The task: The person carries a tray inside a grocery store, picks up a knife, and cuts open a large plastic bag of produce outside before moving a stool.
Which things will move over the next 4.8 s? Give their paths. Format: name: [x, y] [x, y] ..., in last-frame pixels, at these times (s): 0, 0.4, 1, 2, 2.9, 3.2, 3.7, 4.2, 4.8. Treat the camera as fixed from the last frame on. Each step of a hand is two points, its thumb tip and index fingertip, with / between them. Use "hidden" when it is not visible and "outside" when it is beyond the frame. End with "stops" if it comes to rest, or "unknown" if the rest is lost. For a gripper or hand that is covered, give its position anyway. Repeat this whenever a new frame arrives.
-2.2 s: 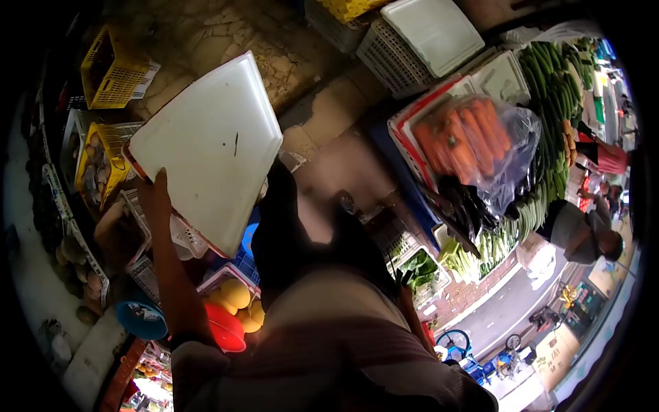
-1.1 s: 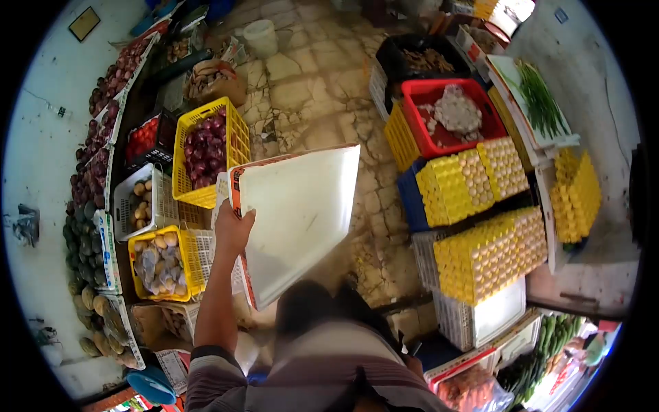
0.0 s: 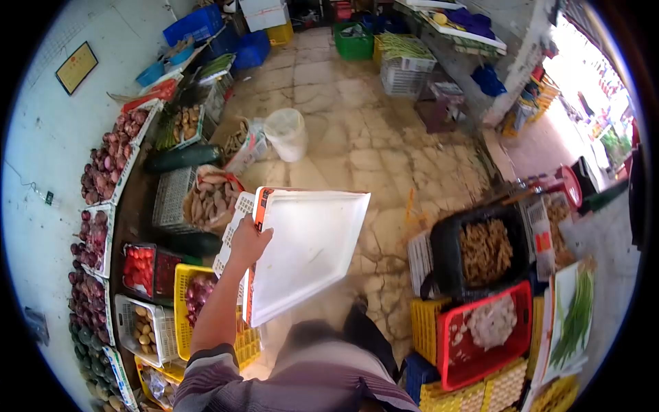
white foam tray with orange tape, stacked with a perforated lid: [304, 247] [293, 127] [302, 44] [303, 15] [303, 11] [303, 10] [305, 9] [310, 5] outside
long metal hook with black handle: hidden hidden hidden [361, 48] [358, 14] [353, 6] [349, 5] outside outside
white plastic crate of leafy greens: hidden hidden hidden hidden [357, 75] [355, 63] [358, 57] [356, 51] [359, 55]
left hand: [271, 231]/[257, 226] [263, 119]/[255, 117] [282, 37]/[277, 37] [292, 10]/[288, 11] [292, 6]/[289, 7] [291, 5]/[288, 6] [294, 3]/[291, 4] outside/[297, 0] outside
right hand: [396, 365]/[398, 363] [394, 257]/[396, 257] [380, 133]/[382, 136] [356, 48]/[356, 49] [355, 14]/[355, 15] [352, 7]/[351, 7] [345, 5]/[347, 7] outside outside

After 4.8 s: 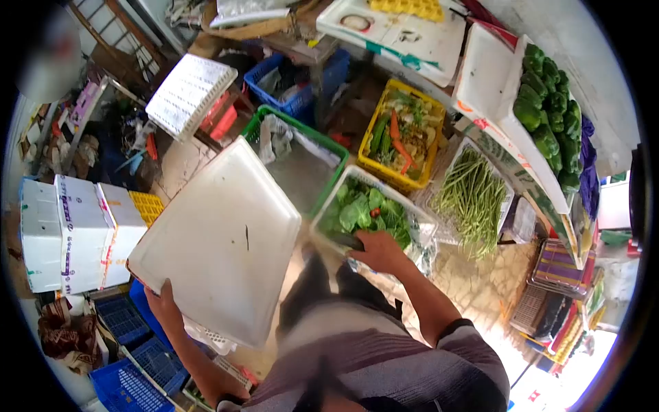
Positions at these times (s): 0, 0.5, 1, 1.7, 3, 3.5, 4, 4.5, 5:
white foam tray with orange tape, stacked with a perforated lid: [221, 245] [227, 150] outside outside [486, 14] outside outside outside hidden
long metal hook with black handle: [350, 242] [418, 261] [434, 279] [405, 288] [450, 351] [439, 347] [457, 364] [453, 399] [468, 407]
left hand: [165, 281]/[155, 274] [99, 291]/[103, 267] unknown
right hand: [354, 252]/[360, 240] [412, 275]/[421, 269] [425, 290]/[431, 286] [394, 297]/[397, 298] [448, 367]/[446, 370] [437, 363]/[435, 368] [453, 376]/[448, 381] outside [463, 410]/[458, 411]

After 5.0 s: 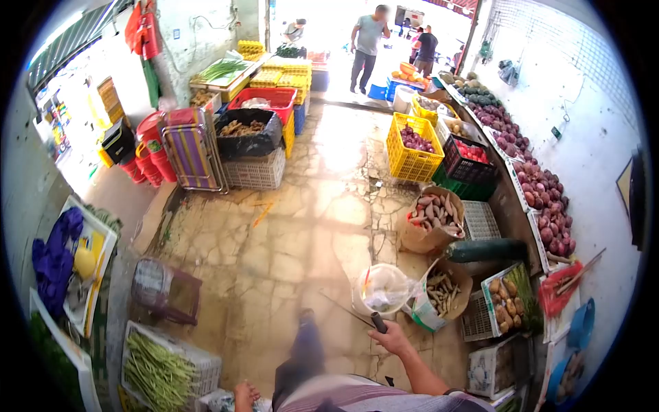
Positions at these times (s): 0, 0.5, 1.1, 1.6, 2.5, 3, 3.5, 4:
long metal hook with black handle: [362, 319] [369, 241] [368, 157] [355, 115] [341, 81] [353, 65] [361, 61] [365, 50]
left hand: [245, 380]/[249, 384] [251, 250]/[252, 256] [282, 193]/[284, 197] [286, 115]/[286, 118] [299, 95]/[300, 96] [314, 71]/[314, 72] [328, 66]/[328, 67] [338, 49]/[338, 50]
right hand: [369, 333]/[375, 334] [375, 245]/[380, 251] [367, 159]/[372, 162] [354, 116]/[360, 120] [340, 81]/[343, 84] [353, 65]/[354, 68] [361, 61]/[363, 62] [365, 50]/[366, 51]

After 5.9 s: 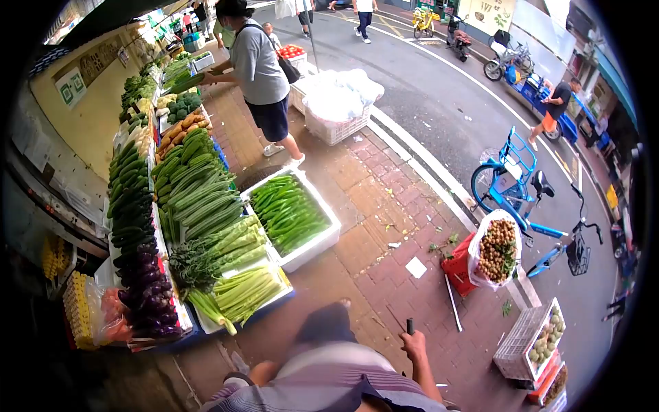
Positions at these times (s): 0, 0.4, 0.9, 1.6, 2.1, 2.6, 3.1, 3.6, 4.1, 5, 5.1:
long metal hook with black handle: [404, 324] [429, 247] [428, 174] [398, 106] [352, 80] [330, 81] [312, 88] [315, 92] [316, 93] [318, 96] [318, 98]
left hand: [283, 369]/[284, 367] [311, 254]/[311, 257] [343, 209]/[343, 212] [336, 126]/[335, 131] [356, 80]/[355, 86] [330, 79]/[330, 82] [313, 86]/[314, 89] [315, 90]/[316, 92] [316, 91]/[317, 93] [319, 94]/[320, 95] [320, 96]/[321, 97]
right hand: [401, 334]/[406, 339] [429, 251]/[434, 257] [433, 181]/[437, 186] [401, 109]/[405, 111] [358, 77]/[355, 79] [351, 84]/[350, 87] [343, 98]/[340, 99] [339, 98]/[341, 99] [331, 96]/[333, 97] [314, 90]/[309, 86] [319, 94]/[315, 91]

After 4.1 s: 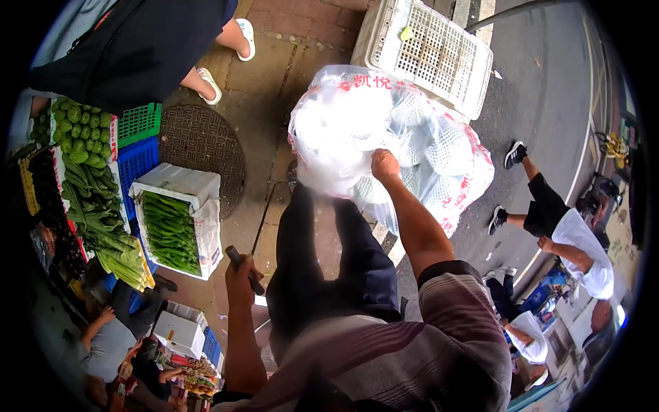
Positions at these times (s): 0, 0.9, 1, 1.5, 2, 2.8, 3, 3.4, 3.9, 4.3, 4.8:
long metal hook with black handle: [254, 245] [252, 256] [252, 253] [238, 257] [243, 247] [252, 210] [248, 211] [250, 216] [244, 212] [265, 205] [195, 242]
left hand: [249, 259]/[250, 261] [248, 268]/[249, 271] [249, 267]/[250, 270] [242, 270]/[245, 273] [251, 265]/[249, 259] [249, 269]/[256, 260] [240, 269]/[257, 259] [218, 290]/[239, 281] [224, 285]/[248, 278] [242, 271]/[269, 262] [192, 263]/[202, 257]
right hand: [373, 155]/[376, 157] [351, 117]/[365, 84] [353, 131]/[364, 102] [359, 142]/[365, 121] [243, 244]/[243, 238] [275, 217]/[280, 227] [270, 216]/[274, 225] [276, 226]/[293, 222] [263, 220]/[270, 219] [295, 207]/[300, 206] [211, 268]/[213, 239]

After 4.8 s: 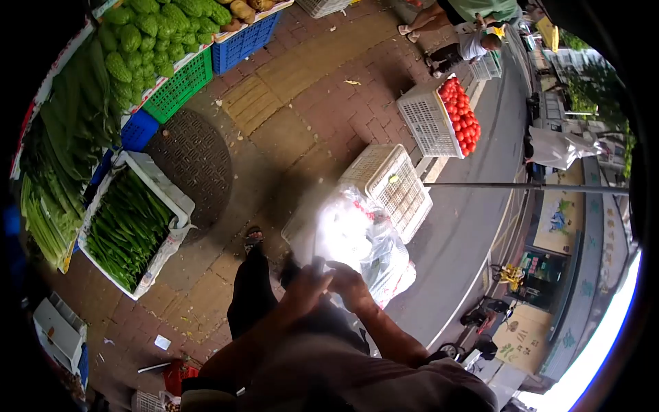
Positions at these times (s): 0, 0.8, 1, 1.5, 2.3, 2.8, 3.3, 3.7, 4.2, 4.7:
long metal hook with black handle: [317, 264] [309, 317] [307, 337] [326, 368] [267, 352] [261, 377] [252, 391] [230, 398] [220, 395] [209, 390]
left hand: [328, 277]/[325, 275] [315, 332]/[308, 329] [312, 349]/[305, 345] [332, 378]/[326, 372] [147, 345]/[149, 346] [160, 370]/[162, 368] [160, 385]/[162, 384] [158, 394]/[162, 393] [154, 403]/[158, 404] [166, 409]/[171, 408]
right hand: [331, 284]/[328, 265] [331, 340]/[330, 328] [320, 359]/[320, 345] [314, 388]/[317, 371] [259, 361]/[266, 360] [254, 387]/[263, 383] [248, 399]/[256, 396] [228, 401]/[233, 402] [220, 398]/[224, 397] [209, 391]/[212, 393]

